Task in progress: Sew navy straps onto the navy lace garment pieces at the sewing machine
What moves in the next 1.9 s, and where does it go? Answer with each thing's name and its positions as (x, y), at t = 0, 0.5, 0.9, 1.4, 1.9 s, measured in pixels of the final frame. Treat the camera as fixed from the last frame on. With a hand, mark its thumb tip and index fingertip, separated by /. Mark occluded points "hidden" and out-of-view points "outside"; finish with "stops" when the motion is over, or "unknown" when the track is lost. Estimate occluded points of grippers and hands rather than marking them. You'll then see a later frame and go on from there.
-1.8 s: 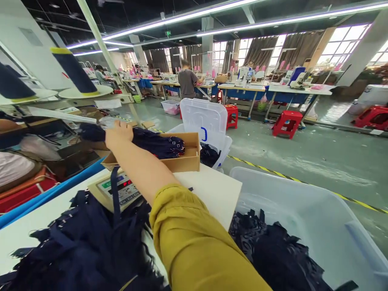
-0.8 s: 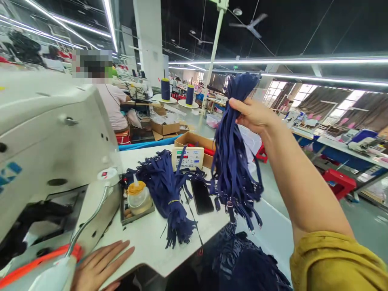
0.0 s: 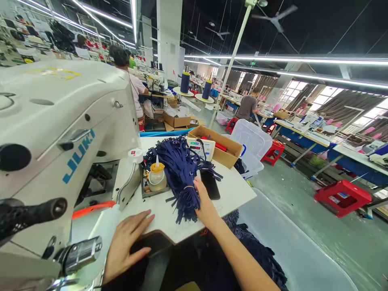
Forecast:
left hand: (149, 244)/(154, 217) (186, 199)/(186, 188) (186, 190)/(184, 194) (186, 203)/(181, 210) (187, 211)/(185, 215)
right hand: (193, 203)/(193, 181) (198, 184)/(190, 176) (176, 176)/(173, 172) (176, 177)/(170, 174) (180, 173)/(178, 166)

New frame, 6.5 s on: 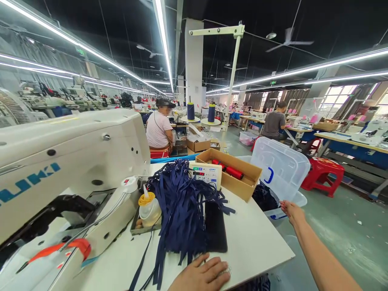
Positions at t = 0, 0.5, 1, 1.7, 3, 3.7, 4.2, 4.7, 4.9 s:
left hand: (214, 284)/(229, 276) outside/(232, 280) outside outside unknown
right hand: (282, 193)/(281, 194) outside unknown

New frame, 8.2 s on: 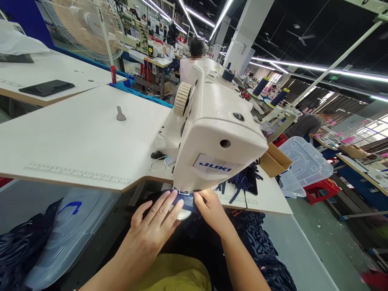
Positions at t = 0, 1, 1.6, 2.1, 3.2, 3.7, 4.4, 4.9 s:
navy lace garment piece: (191, 220) (186, 224) (189, 228) (187, 225) hidden hidden (186, 218) (185, 234)
single navy strap: hidden hidden hidden hidden hidden (239, 187) (216, 201) (221, 194)
left hand: (179, 219)/(185, 201) (154, 222)/(174, 209) (168, 223)/(189, 209) (169, 219)/(187, 204) unknown
right hand: (195, 193)/(194, 202) (192, 202)/(192, 210) (197, 195)/(197, 195) (196, 191)/(194, 190) (223, 183)/(221, 186) (242, 166)/(244, 170) (212, 204)/(208, 203) (200, 191)/(202, 191)

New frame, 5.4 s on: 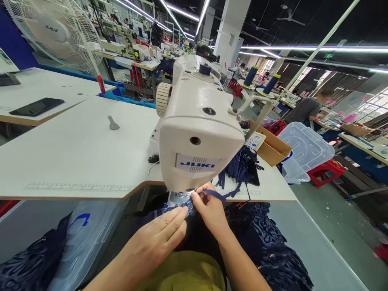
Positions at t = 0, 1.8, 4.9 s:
single navy strap: (215, 195) (220, 191) (223, 193)
right hand: (193, 193)/(197, 194) (192, 191)/(195, 195) (190, 183)/(181, 182)

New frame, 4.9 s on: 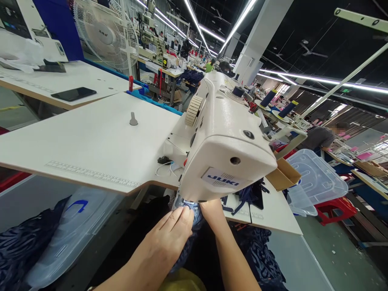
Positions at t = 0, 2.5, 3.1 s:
single navy strap: (228, 209) (251, 239) hidden
right hand: (196, 192)/(187, 188) (301, 231)/(289, 230) (187, 252)/(184, 240)

